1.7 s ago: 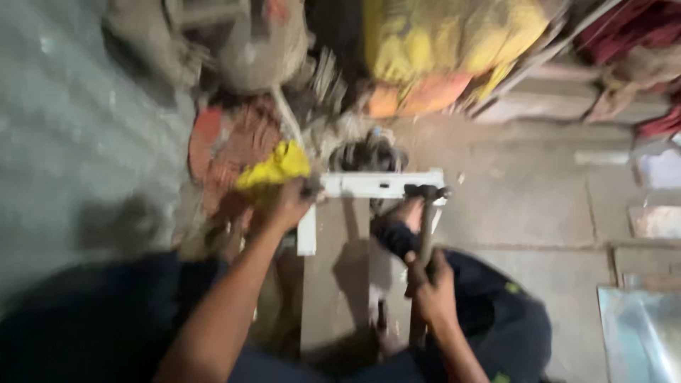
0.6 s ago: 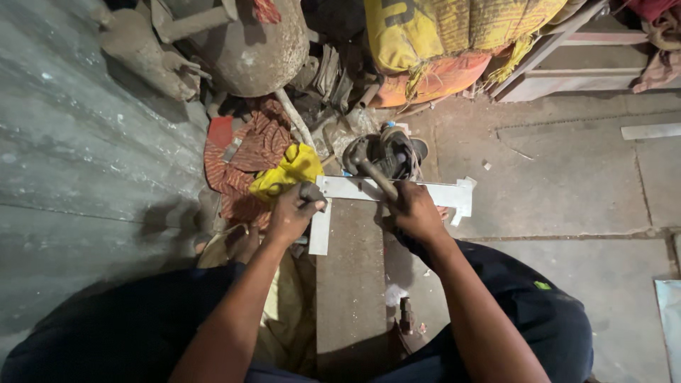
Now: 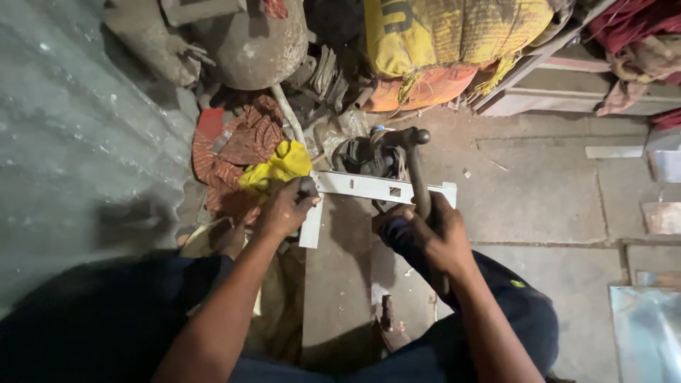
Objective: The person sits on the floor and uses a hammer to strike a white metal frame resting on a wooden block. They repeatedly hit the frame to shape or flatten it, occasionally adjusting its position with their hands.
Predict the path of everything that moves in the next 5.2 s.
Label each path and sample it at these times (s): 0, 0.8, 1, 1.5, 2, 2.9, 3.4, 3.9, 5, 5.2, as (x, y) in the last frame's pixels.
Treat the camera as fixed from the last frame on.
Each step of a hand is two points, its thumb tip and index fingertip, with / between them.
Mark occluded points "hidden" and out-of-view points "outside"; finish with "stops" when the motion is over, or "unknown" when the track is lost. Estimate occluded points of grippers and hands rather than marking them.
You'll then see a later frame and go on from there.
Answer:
ball-peen hammer: (422, 202) (436, 215) (438, 226) (533, 159) (443, 244) (533, 157) (431, 228) (431, 231) (424, 242) (434, 209)
short dark metal chisel: (308, 188) (302, 196) (300, 194) (303, 204) (296, 202) (302, 203) (297, 205) stops
left hand: (318, 202)/(309, 188) (313, 207)/(298, 187) (312, 205)/(301, 189) (311, 212)/(303, 202) (308, 212)/(300, 202) (310, 213)/(302, 202) (307, 214)/(297, 202) (310, 216)/(301, 205) stops
right hand: (408, 214)/(418, 207) (422, 229)/(424, 229) (425, 234)/(425, 235) (456, 210)/(487, 194) (432, 256)/(433, 261) (498, 205)/(490, 198) (421, 249)/(425, 253) (423, 241)/(418, 239) (416, 248)/(413, 255) (431, 235)/(431, 232)

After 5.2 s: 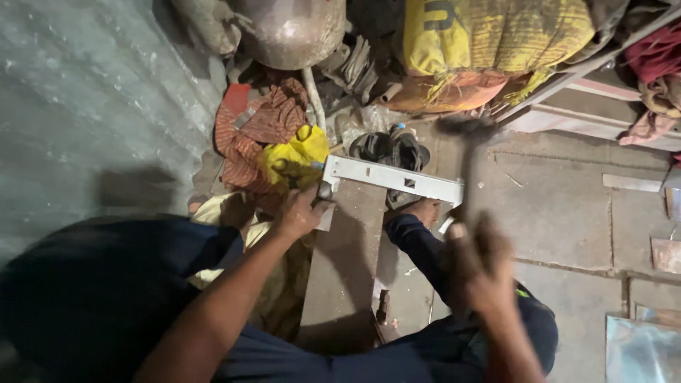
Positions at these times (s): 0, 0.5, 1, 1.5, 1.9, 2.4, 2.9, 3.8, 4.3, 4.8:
ball-peen hammer: (467, 207) (443, 235) (450, 243) (373, 240) (451, 245) (439, 250) (477, 225) (621, 275) (380, 242) (584, 218)
right hand: (461, 232)/(460, 229) (429, 249)/(432, 253) (443, 245)/(437, 254) (379, 250)/(393, 234) (442, 251)/(436, 260) (433, 251)/(426, 259) (465, 244)/(460, 244) (623, 276)/(596, 261) (400, 269)/(407, 255) (554, 256)/(534, 251)

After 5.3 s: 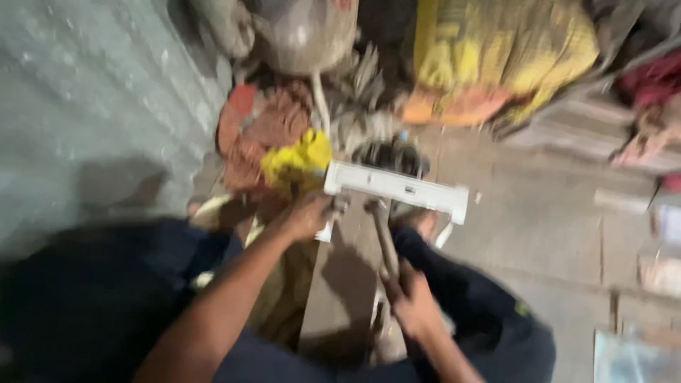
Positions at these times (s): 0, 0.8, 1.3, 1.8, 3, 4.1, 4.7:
ball-peen hammer: (389, 257) (430, 225) (436, 236) (433, 239) (445, 243) (438, 256) (403, 220)
short dark metal chisel: (337, 204) (328, 180) (339, 177) (345, 180) (331, 184) (324, 193) (319, 190)
left hand: (337, 208)/(340, 195) (335, 190)/(330, 178) (342, 186)/(343, 174) (344, 189)/(347, 176) (336, 194)/(328, 178) (332, 204)/(325, 194) (325, 204)/(323, 193)
right hand: (396, 282)/(399, 270) (422, 230)/(421, 237) (428, 235)/(425, 241) (424, 238)/(430, 233) (440, 243)/(433, 251) (428, 252)/(423, 259) (398, 239)/(405, 233)

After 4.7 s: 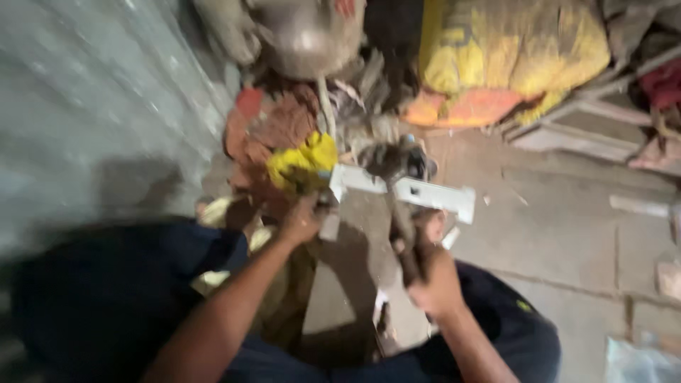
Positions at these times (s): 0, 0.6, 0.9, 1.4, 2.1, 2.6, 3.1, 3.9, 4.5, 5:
ball-peen hammer: (404, 232) (445, 271) (442, 244) (502, 217) (465, 266) (463, 261) (396, 270) (429, 285) (427, 285) (423, 283)
white metal frame: (396, 189) (397, 202) (396, 202) (396, 196) (400, 197) (401, 197) (397, 210) (401, 197) stops
short dark metal chisel: (322, 201) (334, 216) (329, 222) (332, 217) (350, 183) (350, 191) (342, 208) (333, 209) stops
left hand: (329, 216)/(326, 204) (339, 226)/(335, 209) (335, 229)/(330, 217) (339, 228)/(334, 208) (353, 195)/(352, 181) (349, 200)/(345, 193) (343, 196)/(339, 189) (342, 221)/(335, 210) stops
right hand: (399, 251)/(407, 245) (417, 265)/(411, 262) (430, 261)/(435, 264) (459, 256)/(455, 246) (455, 273)/(449, 281) (453, 267)/(449, 274) (399, 264)/(405, 262) (425, 272)/(414, 281) (422, 270)/(412, 279) (419, 270)/(410, 279)

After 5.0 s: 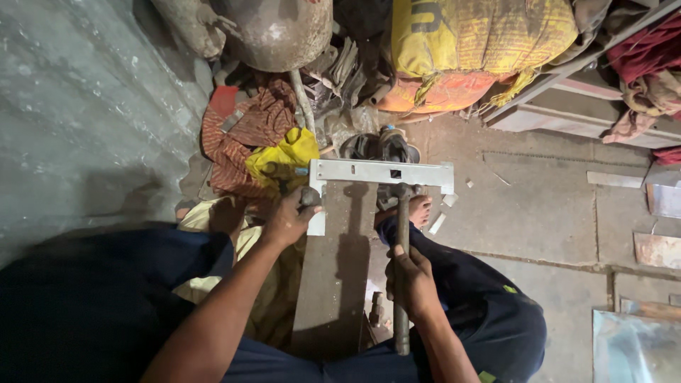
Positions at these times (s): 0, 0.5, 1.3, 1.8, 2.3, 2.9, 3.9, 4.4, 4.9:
ball-peen hammer: (402, 262) (408, 228) (387, 255) (379, 259) (363, 255) (349, 258) (373, 305) stops
white metal frame: (376, 172) (367, 174) (373, 177) (369, 181) (369, 195) (370, 196) (480, 231) (483, 231) (508, 235)
short dark metal chisel: (308, 198) (311, 207) (287, 175) (284, 174) (283, 182) (280, 173) (353, 174) (354, 175) (372, 175)
left hand: (322, 208)/(314, 195) (320, 214)/(314, 197) (308, 169)/(294, 170) (313, 167)/(296, 167) (308, 171)/(279, 169) (306, 170)/(302, 169) (378, 179)/(375, 177) (383, 178)/(383, 178) (390, 178)/(392, 175)
right hand: (400, 249)/(392, 258) (383, 255)/(391, 246) (383, 249)/(375, 256) (374, 250)/(367, 251) (352, 253)/(358, 242) (350, 259)/(352, 257) (380, 231)/(376, 234) (382, 232)/(379, 234) (398, 230)/(393, 232)

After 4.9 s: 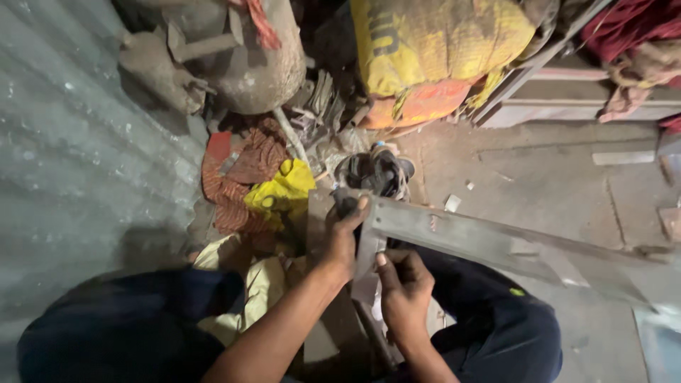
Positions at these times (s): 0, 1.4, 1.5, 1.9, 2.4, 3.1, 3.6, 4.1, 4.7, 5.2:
ball-peen hammer: (369, 328) (369, 328) (369, 328) (369, 328) (369, 328) (369, 328) (369, 328) (349, 294) (366, 279) (352, 273)
white metal frame: (484, 242) (491, 238) (491, 236) (495, 233) (486, 235) (475, 234) (467, 222) (356, 180) (358, 213) (366, 215)
short dark metal chisel: (345, 202) (343, 202) (342, 201) (344, 202) (338, 207) (336, 206) (329, 202) (251, 190) (269, 212) (281, 221)
left hand: (361, 203)/(365, 200) (361, 201)/(384, 207) (359, 199)/(382, 205) (363, 199)/(377, 201) (363, 202)/(374, 203) (362, 202)/(373, 205) (352, 197)/(363, 200) (275, 182)/(285, 181) (291, 206)/(297, 208) (305, 211)/(294, 207)
right hand: (380, 252)/(376, 253) (381, 253)/(381, 249) (382, 254)/(383, 249) (392, 251)/(396, 248) (386, 256)/(389, 247) (385, 252)/(385, 246) (390, 253)/(395, 249) (342, 291)/(348, 282) (355, 289)/(357, 272) (344, 287)/(340, 252)

